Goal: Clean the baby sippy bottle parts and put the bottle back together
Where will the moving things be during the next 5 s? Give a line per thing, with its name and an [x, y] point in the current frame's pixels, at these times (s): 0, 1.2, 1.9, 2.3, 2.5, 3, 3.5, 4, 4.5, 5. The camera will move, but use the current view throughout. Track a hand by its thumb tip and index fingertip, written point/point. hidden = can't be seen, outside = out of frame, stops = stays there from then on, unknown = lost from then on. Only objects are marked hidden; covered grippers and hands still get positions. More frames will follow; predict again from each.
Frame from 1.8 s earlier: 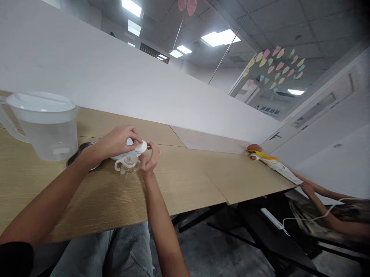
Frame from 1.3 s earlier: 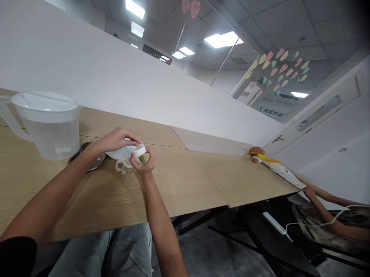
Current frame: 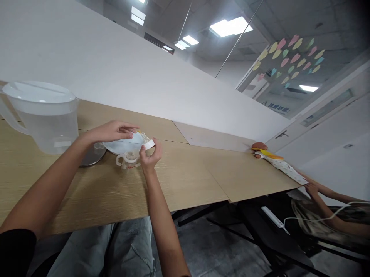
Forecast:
white screw collar ring: [149, 145] [132, 153] [133, 152] [132, 152] stops
clear silicone nipple: [145, 138] [132, 149] [133, 147] [132, 148] [132, 148] [132, 147] hidden hidden hidden hidden
left hand: [135, 138]/[139, 130] [129, 161]/[134, 150] [132, 156]/[142, 144] [129, 153]/[139, 149] [134, 154]/[139, 150] [132, 153]/[143, 143] [138, 155]/[140, 147] [130, 153]/[141, 145] [134, 157]/[142, 143] [133, 156]/[144, 142]
right hand: [141, 146]/[150, 139] [137, 151]/[134, 148] [141, 149]/[137, 150] [140, 153]/[138, 155] [140, 153]/[136, 155] [137, 151]/[134, 146] [137, 152]/[132, 145] [133, 151]/[130, 143] [136, 152]/[131, 149] [129, 147]/[130, 145]

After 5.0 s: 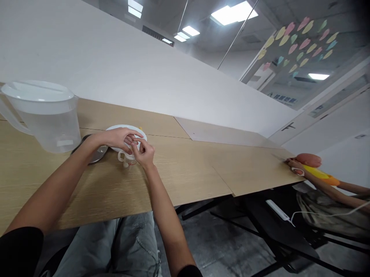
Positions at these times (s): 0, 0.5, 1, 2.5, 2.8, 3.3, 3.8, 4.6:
left hand: [134, 153]/[145, 138] [132, 153]/[143, 134] [134, 154]/[142, 141] [136, 156]/[136, 138] [136, 155]/[140, 139] [132, 153]/[141, 134] [130, 157]/[137, 146] [134, 158]/[136, 147]
right hand: [131, 144]/[131, 142] [129, 144]/[132, 147] [128, 146]/[133, 145] [133, 148]/[130, 145] [131, 149]/[132, 146] [134, 152]/[131, 146] [132, 153]/[132, 147] [130, 153]/[137, 148]

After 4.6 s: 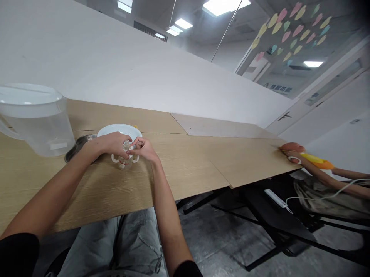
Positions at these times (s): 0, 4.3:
right hand: [125, 152]/[132, 147] [125, 155]/[124, 144]

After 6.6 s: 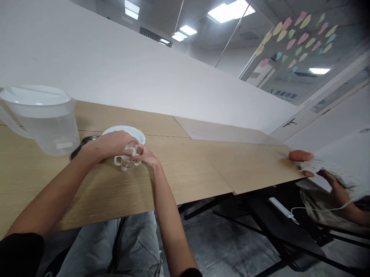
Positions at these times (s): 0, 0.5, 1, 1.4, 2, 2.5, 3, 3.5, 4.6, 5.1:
clear dome bottle cap: [131, 147] [131, 147] [130, 146] [130, 145] [123, 130] hidden hidden hidden hidden hidden

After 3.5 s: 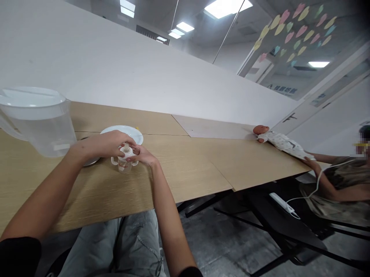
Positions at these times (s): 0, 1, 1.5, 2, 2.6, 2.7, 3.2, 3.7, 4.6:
white screw collar ring: [127, 152] [127, 152] [127, 154] [125, 153] [125, 153] [126, 153] [123, 142] [122, 126] [119, 116]
clear silicone nipple: [127, 147] [127, 148] [126, 148] [125, 149] [125, 148] [126, 147] [123, 136] [120, 122] [116, 112]
thin straw with white weight: hidden hidden hidden hidden hidden hidden [125, 156] [125, 143] [130, 130]
left hand: [131, 155]/[137, 152] [127, 157]/[125, 153] [132, 152]/[124, 150] [127, 150]/[129, 155] [131, 146]/[128, 152] [131, 145]/[127, 151] [129, 129]/[123, 137] [120, 113]/[121, 119] [114, 107]/[114, 109]
right hand: [126, 162]/[120, 145] [126, 162]/[121, 149] [126, 164]/[120, 148] [126, 164]/[120, 149] [126, 164]/[119, 147] [126, 164]/[119, 147] [126, 164]/[119, 150] [125, 161]/[120, 150] [133, 145]/[126, 139]

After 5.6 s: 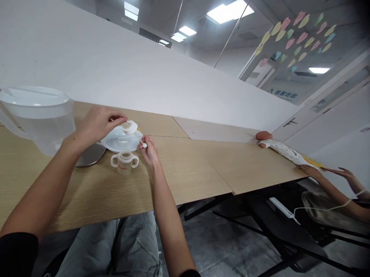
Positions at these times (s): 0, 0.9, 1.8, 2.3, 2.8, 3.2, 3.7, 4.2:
white screw collar ring: [130, 127] [118, 124] [118, 127] [119, 129] [134, 143] [134, 139] [138, 137] [141, 137]
clear silicone nipple: [126, 125] [115, 122] [116, 124] [117, 125] [131, 140] [130, 135] [133, 134] [131, 130]
thin straw with white weight: [142, 142] [133, 137] [134, 137] [136, 144] hidden hidden hidden hidden
left hand: [127, 119]/[128, 122] [115, 117]/[115, 120] [115, 120]/[116, 122] [117, 121]/[117, 123] [134, 140]/[130, 140] [132, 134]/[132, 135] [136, 132]/[135, 135] [128, 127]/[127, 135]
right hand: [146, 133]/[142, 139] [143, 136]/[146, 138] [143, 141]/[138, 138] [135, 146]/[132, 145] [132, 144]/[134, 136] [136, 142]/[136, 136] [134, 140]/[140, 135] [137, 140]/[141, 133]

